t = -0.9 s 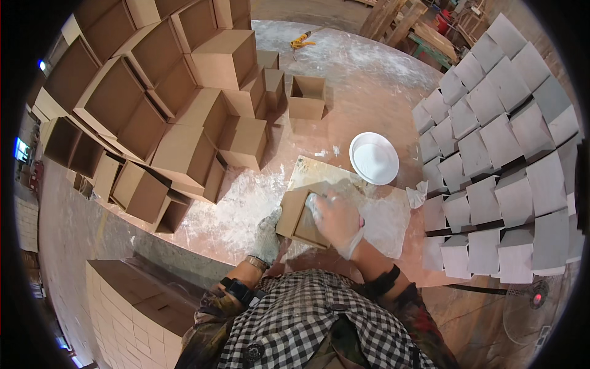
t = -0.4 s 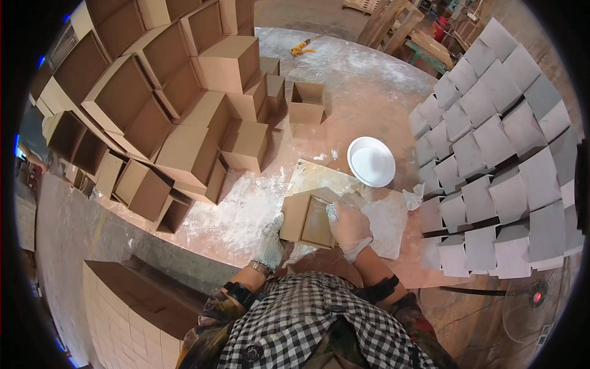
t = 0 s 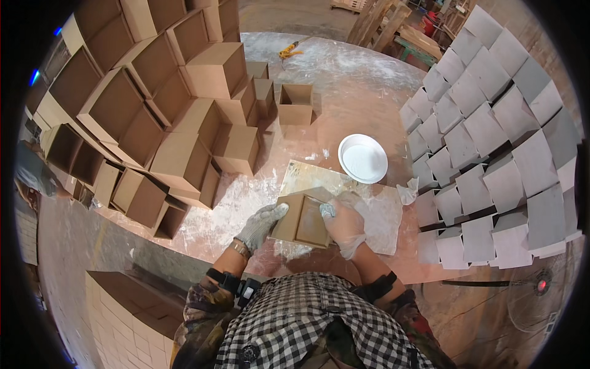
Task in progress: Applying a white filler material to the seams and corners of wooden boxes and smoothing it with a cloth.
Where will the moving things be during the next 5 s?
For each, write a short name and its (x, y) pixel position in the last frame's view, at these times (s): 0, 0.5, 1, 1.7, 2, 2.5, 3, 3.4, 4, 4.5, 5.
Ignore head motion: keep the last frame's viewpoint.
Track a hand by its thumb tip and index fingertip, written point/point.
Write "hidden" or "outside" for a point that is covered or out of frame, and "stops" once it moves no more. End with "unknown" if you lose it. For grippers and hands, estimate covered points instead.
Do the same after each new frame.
small brown wooden box: (302, 219) (308, 214) (310, 217) (304, 217) (305, 216) (307, 217) (308, 215) (312, 215) (313, 211) (313, 216) (312, 216)
wadded blue-white cloth: (327, 210) (322, 196) (313, 237) (315, 205) (305, 233) (326, 215) (304, 236) (321, 246) (308, 224) (337, 210) (334, 208)
left hand: (283, 203)/(288, 207) (291, 194)/(289, 209) (286, 194)/(285, 208) (286, 204)/(282, 197) (280, 205)/(278, 196) (286, 205)/(289, 189) (283, 203)/(283, 191) (289, 197)/(287, 189) (292, 197)/(289, 191) (292, 196)/(287, 193) (289, 202)/(285, 195)
right hand: (327, 211)/(331, 208) (319, 198)/(322, 195) (313, 236)/(309, 228) (315, 208)/(317, 198) (308, 237)/(302, 226) (325, 224)/(323, 216) (309, 246)/(303, 238) (328, 253)/(319, 245) (308, 225)/(307, 219) (338, 212)/(339, 209) (334, 210)/(335, 203)

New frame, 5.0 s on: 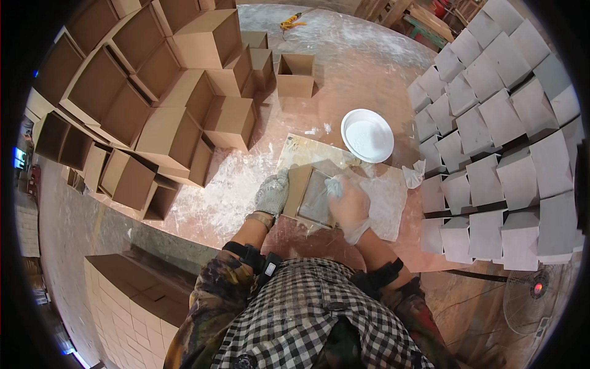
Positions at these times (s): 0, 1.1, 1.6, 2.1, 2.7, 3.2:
small brown wooden box: (310, 196) (307, 201) (289, 226) (308, 220) (310, 222) (303, 223)
wadded blue-white cloth: (334, 188) (335, 188) (312, 216) (326, 194) (329, 207) (319, 212)
left hand: (286, 180)/(282, 172) (280, 181)/(281, 185) (262, 198)/(276, 203) (287, 200)/(299, 198) (287, 214)/(296, 208) (288, 184)/(301, 194)
right hand: (333, 191)/(335, 183) (335, 189)/(336, 184) (314, 224)/(309, 217) (328, 195)/(330, 190) (328, 212)/(329, 203) (317, 216)/(319, 209)

